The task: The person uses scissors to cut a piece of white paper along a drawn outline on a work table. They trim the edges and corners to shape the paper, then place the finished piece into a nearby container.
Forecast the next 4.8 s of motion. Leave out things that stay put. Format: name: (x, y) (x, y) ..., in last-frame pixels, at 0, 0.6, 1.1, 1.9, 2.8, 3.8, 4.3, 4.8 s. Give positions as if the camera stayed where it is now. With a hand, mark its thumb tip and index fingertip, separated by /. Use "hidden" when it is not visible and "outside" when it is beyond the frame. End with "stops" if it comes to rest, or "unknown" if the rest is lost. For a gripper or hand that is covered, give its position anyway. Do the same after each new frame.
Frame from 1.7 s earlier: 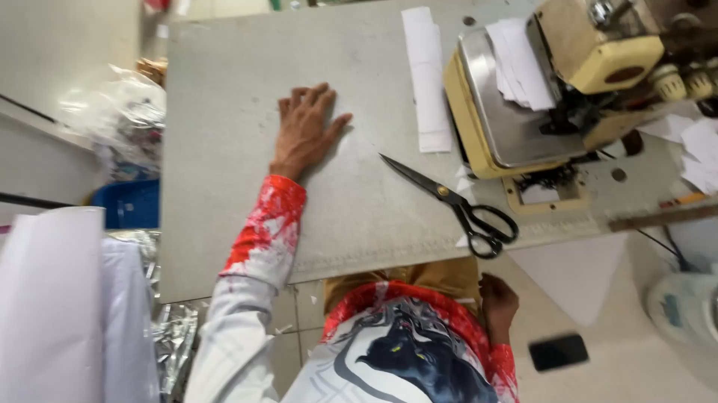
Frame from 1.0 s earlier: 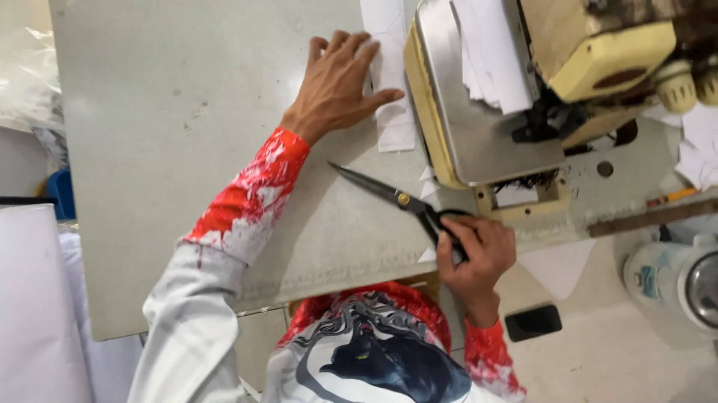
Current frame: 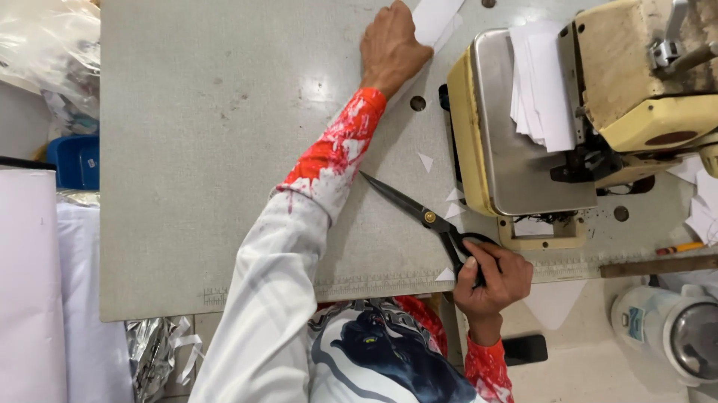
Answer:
black tailor scissors: (435, 221) (432, 217) (425, 222) (399, 272) (408, 271) (388, 266) (376, 256) (378, 253)
white paper strip with drawn outline: (424, 28) (336, 118) (244, 212) (272, 243) (285, 224) (298, 245) (298, 247) (296, 241)
white paper strip with drawn outline: (443, 34) (351, 138) stops
right hand: (474, 256)/(466, 242) (461, 256)/(461, 241) (463, 277)/(452, 230) (440, 340)/(439, 290) (449, 325)/(440, 279) (437, 317)/(427, 280) (416, 316)/(411, 274) (420, 316)/(415, 272)

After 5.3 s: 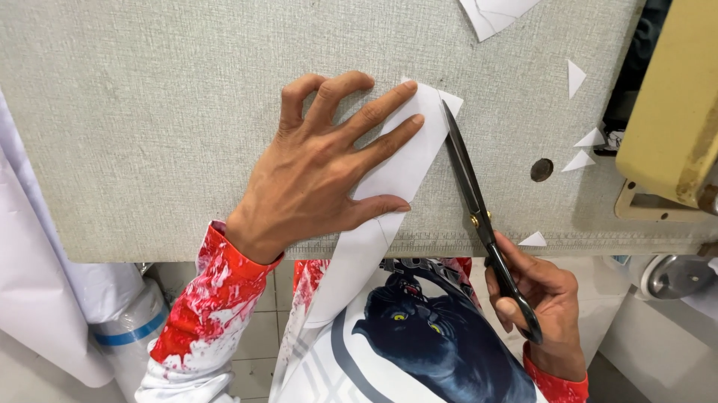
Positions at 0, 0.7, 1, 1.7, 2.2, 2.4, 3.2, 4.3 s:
black tailor scissors: (481, 221) (480, 219) (480, 219) (478, 218) (475, 212) (475, 212) (522, 215) (511, 230)
white paper strip with drawn outline: (379, 199) (382, 196) (385, 194) (391, 187) (390, 187) (392, 187) (362, 190) (243, 210)
left hand: (420, 214)/(420, 119) (422, 212)/(421, 117) (425, 210)/(422, 118) (429, 207)/(424, 119) (429, 206)/(426, 118) (430, 205)/(425, 118) (333, 179)/(422, 158) (349, 137)/(341, 113)
right hand: (497, 306)/(501, 235) (491, 303)/(500, 235) (493, 304)/(499, 236) (498, 304)/(499, 236) (493, 300)/(496, 231) (489, 299)/(496, 231) (525, 297)/(540, 232) (534, 308)/(532, 234)

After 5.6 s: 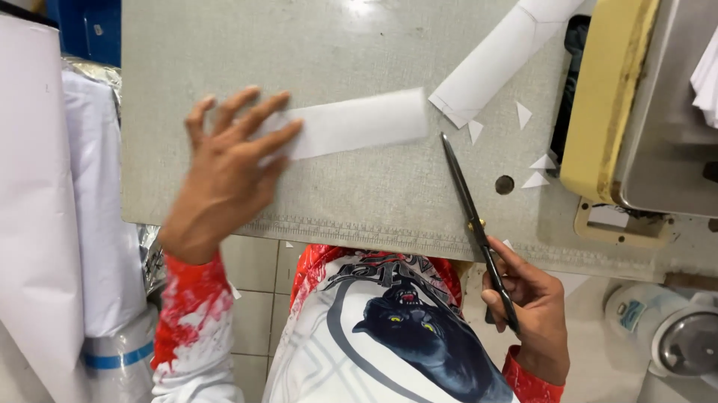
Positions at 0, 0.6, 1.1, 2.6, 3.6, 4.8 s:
black tailor scissors: (477, 227) (498, 247) (461, 248) (449, 233) stops
white paper strip with drawn outline: (314, 130) (338, 166) (334, 172) (331, 167) (335, 167) (337, 165)
left hand: (287, 162)/(306, 127) (356, 167)/(379, 141) (365, 175)/(362, 150) (362, 170)/(360, 146) stops
right hand: (480, 296)/(494, 239) (502, 316)/(515, 258) (481, 317)/(478, 261) (459, 298)/(463, 246) (457, 296)/(463, 245) (456, 303)/(469, 248)

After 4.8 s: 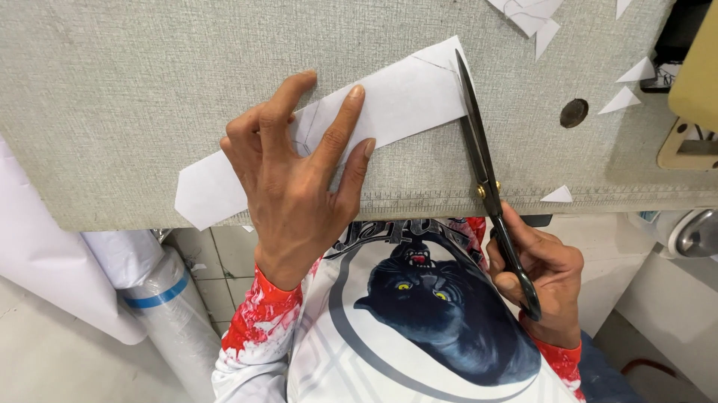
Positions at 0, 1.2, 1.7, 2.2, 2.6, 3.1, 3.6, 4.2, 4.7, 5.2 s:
black tailor scissors: (489, 190) (488, 193) (487, 193) (486, 187) (522, 226) (519, 240) (489, 212) stops
white paper strip with drawn outline: (325, 131) (324, 131) (324, 130) (326, 136) (296, 110) (283, 97) (283, 99) (282, 95) (284, 98) (289, 96)
left hand: (366, 130)/(357, 93) (367, 130)/(356, 93) (366, 132)/(357, 93) (370, 135)/(359, 98) (336, 133)/(378, 113) (370, 139)/(372, 116) (391, 142)/(370, 117) stops
right hand: (497, 283)/(510, 206) (493, 279)/(511, 207) (498, 282)/(509, 209) (499, 279)/(507, 204) (561, 311)/(540, 232) (566, 322)/(538, 248) (519, 296)/(507, 224) (509, 295)/(506, 222) stops

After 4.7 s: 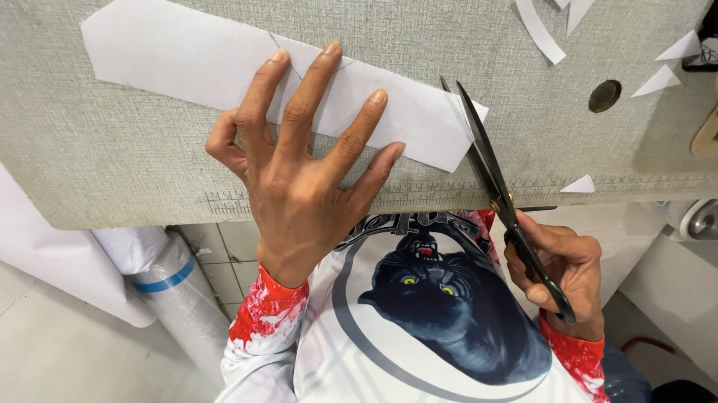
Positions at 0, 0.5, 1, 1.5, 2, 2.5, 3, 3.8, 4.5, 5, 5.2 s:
black tailor scissors: (503, 204) (501, 203) (500, 203) (498, 203) (499, 204) (499, 204) (515, 197) (529, 199) (545, 227) (498, 235) (493, 231)
white paper strip with drawn outline: (286, 85) (291, 83) (289, 82) (290, 81) (291, 81) (291, 80) (286, 57) (253, 126) (346, 112) (340, 121) (343, 130)
left hand: (404, 134)/(382, 103) (406, 134)/(385, 103) (406, 136)/(384, 103) (405, 136)/(385, 103) (406, 137)/(385, 104) (407, 136)/(386, 103) (359, 141)/(360, 91) (256, 165)/(301, 125) (329, 135)/(306, 114) (331, 146)/(306, 121) (324, 139)/(309, 127)
right hand: (529, 293)/(523, 215) (525, 292)/(522, 214) (521, 292)/(521, 215) (520, 294)/(522, 217) (519, 294)/(522, 219) (515, 294)/(522, 220) (529, 289)/(536, 210) (540, 290)/(554, 212) (582, 322)/(571, 236) (550, 319)/(524, 237) (539, 317)/(514, 235)

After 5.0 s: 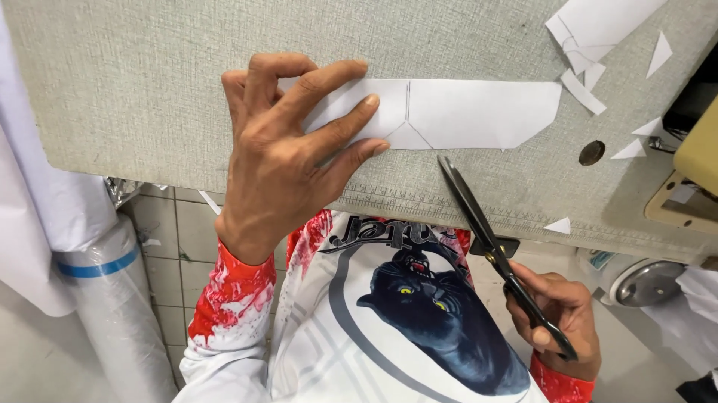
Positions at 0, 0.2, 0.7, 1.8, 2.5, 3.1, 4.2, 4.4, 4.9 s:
black tailor scissors: (494, 254) (490, 250) (480, 245) (487, 241) (487, 246) (486, 246) (489, 247) (488, 243) (488, 239)
white paper strip with drawn outline: (406, 113) (406, 121) (409, 125) (405, 128) (405, 128) (403, 130) (402, 130) (402, 133) (401, 126)
left hand: (392, 134)/(375, 107) (386, 127)/(376, 112) (407, 155)/(392, 106) (411, 148)/(390, 109) (401, 145)/(388, 111) (422, 158)/(385, 114) (417, 155)/(382, 110) (419, 167)/(386, 112) (419, 142)/(383, 105)
right hand: (535, 334)/(515, 261) (526, 331)/(507, 257) (517, 326)/(499, 256) (527, 312)/(505, 246) (536, 311)/(505, 252) (529, 316)/(504, 253) (527, 319)/(508, 254) (522, 314)/(505, 250) (524, 314)/(507, 245)

